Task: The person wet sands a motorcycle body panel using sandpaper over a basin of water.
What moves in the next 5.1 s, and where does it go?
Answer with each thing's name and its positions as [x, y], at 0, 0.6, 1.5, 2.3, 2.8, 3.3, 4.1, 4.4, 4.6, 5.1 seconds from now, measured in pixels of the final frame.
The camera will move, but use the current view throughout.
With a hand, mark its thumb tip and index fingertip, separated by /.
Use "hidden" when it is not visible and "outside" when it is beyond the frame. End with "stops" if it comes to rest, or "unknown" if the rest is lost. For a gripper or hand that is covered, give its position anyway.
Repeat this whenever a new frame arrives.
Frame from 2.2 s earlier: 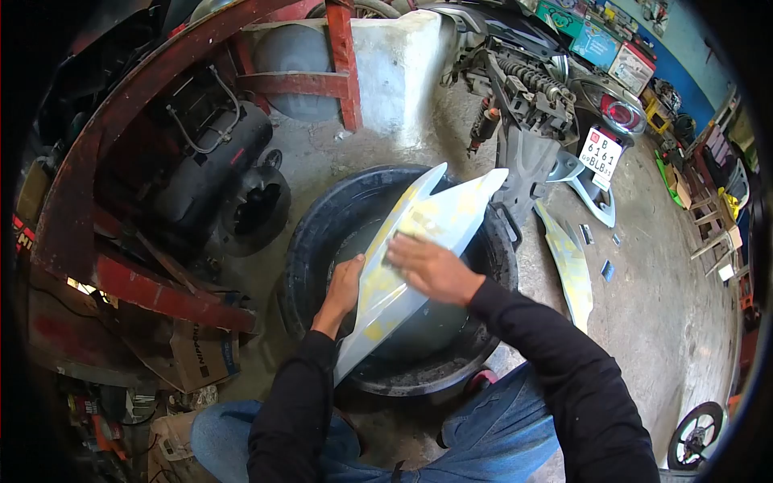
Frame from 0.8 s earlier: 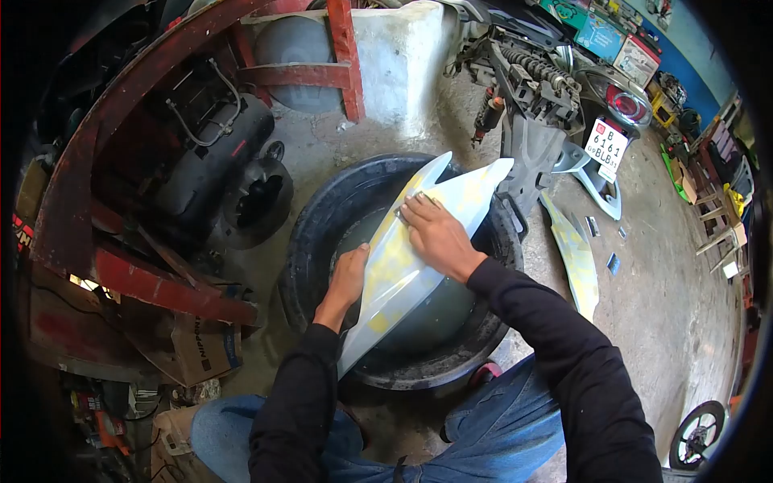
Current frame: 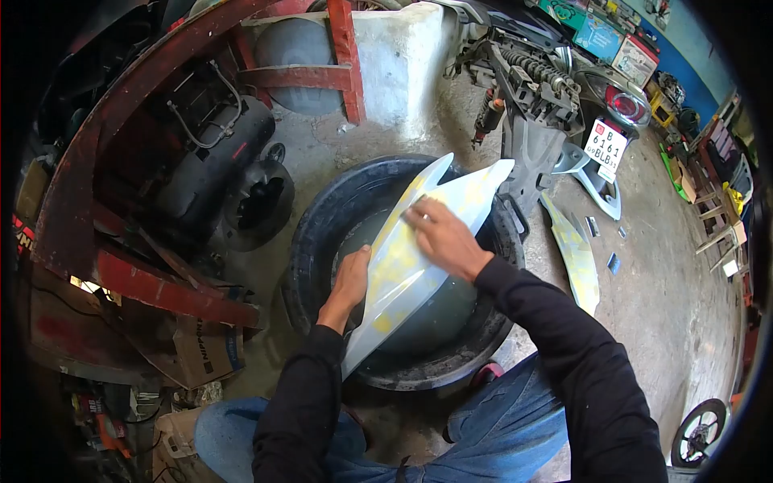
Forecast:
small dark gray sandpaper piece: [415, 211] [406, 235] [416, 212] [421, 207] [405, 234] [408, 238] [405, 240] [410, 237] [413, 225] [426, 210]
right hand: [419, 234]/[405, 216] [422, 239]/[406, 224] [424, 230]/[412, 211] [429, 225]/[418, 207] [412, 255]/[401, 234] [417, 261]/[404, 239] [414, 264]/[398, 244] [419, 256]/[406, 237] [422, 246]/[413, 224] [434, 222]/[428, 199]

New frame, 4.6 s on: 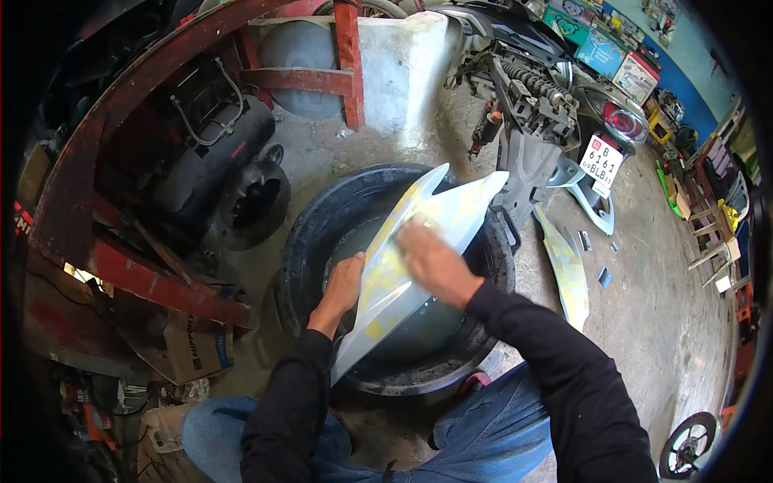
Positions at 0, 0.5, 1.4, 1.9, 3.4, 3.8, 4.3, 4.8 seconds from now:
small dark gray sandpaper piece: [406, 233] [419, 219] [413, 247] [414, 248] [433, 210] [419, 244] [419, 245] [421, 230]
left hand: [358, 250]/[362, 268] [359, 250]/[365, 267] [357, 250]/[363, 266] [359, 247]/[366, 264] [387, 294]/[387, 257] [384, 300]/[388, 252] [387, 295]/[389, 255] [388, 291]/[389, 258]
right hand: [414, 254]/[406, 232] [427, 231]/[422, 208] [418, 268]/[411, 241] [418, 272]/[409, 246] [431, 230]/[430, 205] [425, 268]/[416, 243] [423, 269]/[416, 244] [424, 252]/[421, 227]

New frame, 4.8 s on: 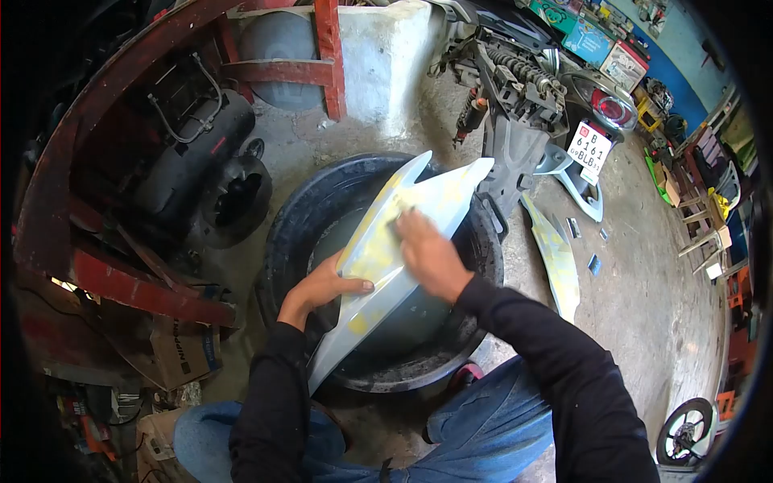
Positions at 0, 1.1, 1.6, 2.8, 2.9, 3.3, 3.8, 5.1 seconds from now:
small dark gray sandpaper piece: [405, 221] [411, 227] [418, 223] [430, 207] [416, 224] [409, 209] [401, 219] [402, 224]
right hand: [408, 244]/[405, 218] [413, 250]/[407, 227] [416, 243]/[417, 219] [424, 222]/[428, 211] [410, 240]/[412, 224] [412, 228]/[408, 208] [408, 234]/[403, 211] [406, 244]/[399, 220]

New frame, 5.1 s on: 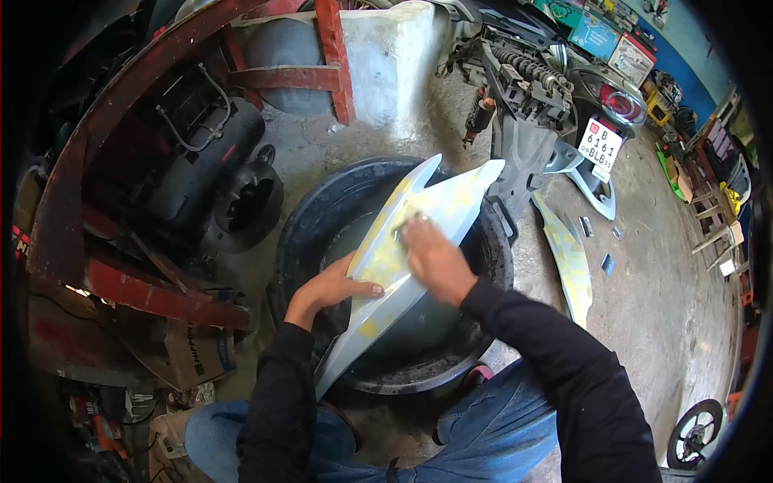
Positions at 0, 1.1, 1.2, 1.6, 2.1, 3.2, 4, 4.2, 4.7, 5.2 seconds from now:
small dark gray sandpaper piece: [409, 228] [405, 243] [417, 212] [421, 211] [423, 207] [415, 217] [409, 227] [396, 250] [404, 226] [415, 205]
right hand: [414, 248]/[407, 224] [411, 263]/[404, 243] [422, 231]/[416, 213] [421, 229]/[417, 213] [425, 222]/[420, 199] [414, 237]/[411, 212] [392, 279]/[400, 228] [382, 306]/[395, 246] [386, 288]/[405, 222] [389, 258]/[413, 200]

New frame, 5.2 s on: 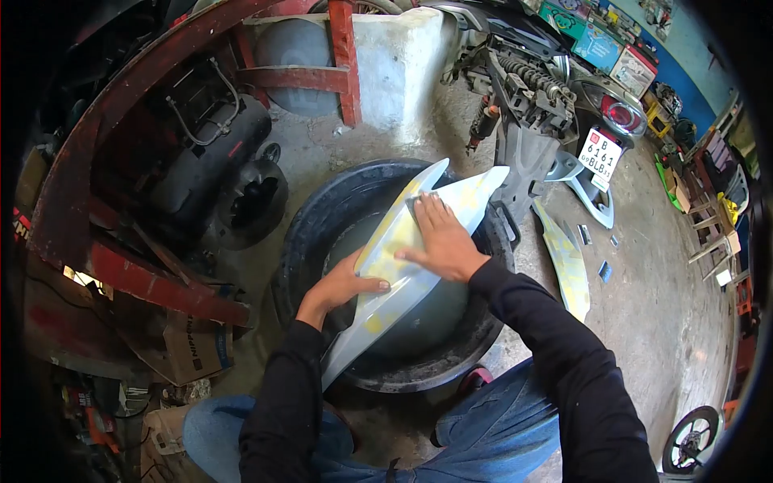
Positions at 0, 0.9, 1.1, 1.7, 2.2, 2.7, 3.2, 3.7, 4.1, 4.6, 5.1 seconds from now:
small dark gray sandpaper piece: [423, 205] [404, 226] [410, 212] [403, 224] [403, 225] [414, 211] [416, 203] [421, 200] [404, 225] [405, 222] [407, 218]
right hand: [396, 256]/[420, 200] [383, 273]/[404, 213] [381, 266]/[406, 205] [375, 265]/[403, 210] [373, 267]/[405, 211] [391, 265]/[409, 208] [388, 256]/[411, 200] [393, 241]/[417, 193] [380, 277]/[401, 222] [371, 275]/[401, 218] [368, 265]/[404, 213]

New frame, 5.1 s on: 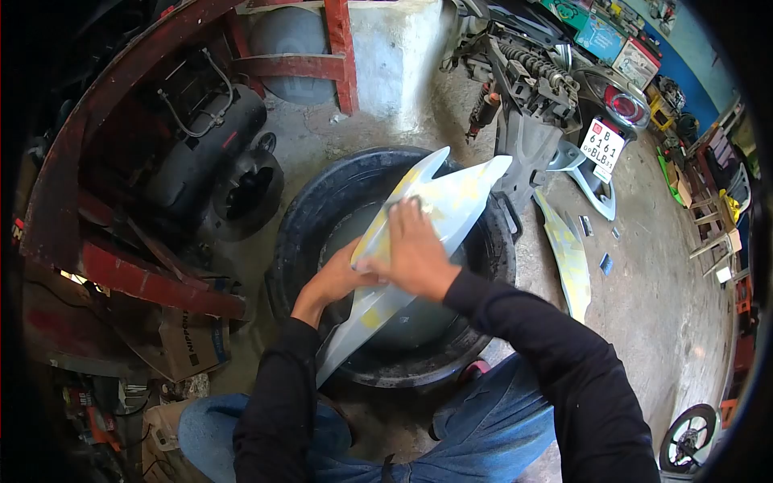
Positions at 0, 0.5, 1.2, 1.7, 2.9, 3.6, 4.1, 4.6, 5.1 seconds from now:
small dark gray sandpaper piece: [403, 208] [411, 199] [414, 189] [415, 193] [423, 221] [434, 205] [421, 225] [414, 238] [423, 227]
right hand: [363, 257]/[401, 203] [369, 237]/[409, 189] [369, 234]/[405, 185] [372, 249]/[404, 196] [383, 252]/[426, 205] [388, 239]/[429, 196] [377, 275]/[414, 222] [376, 270]/[417, 220] [380, 251]/[427, 213]

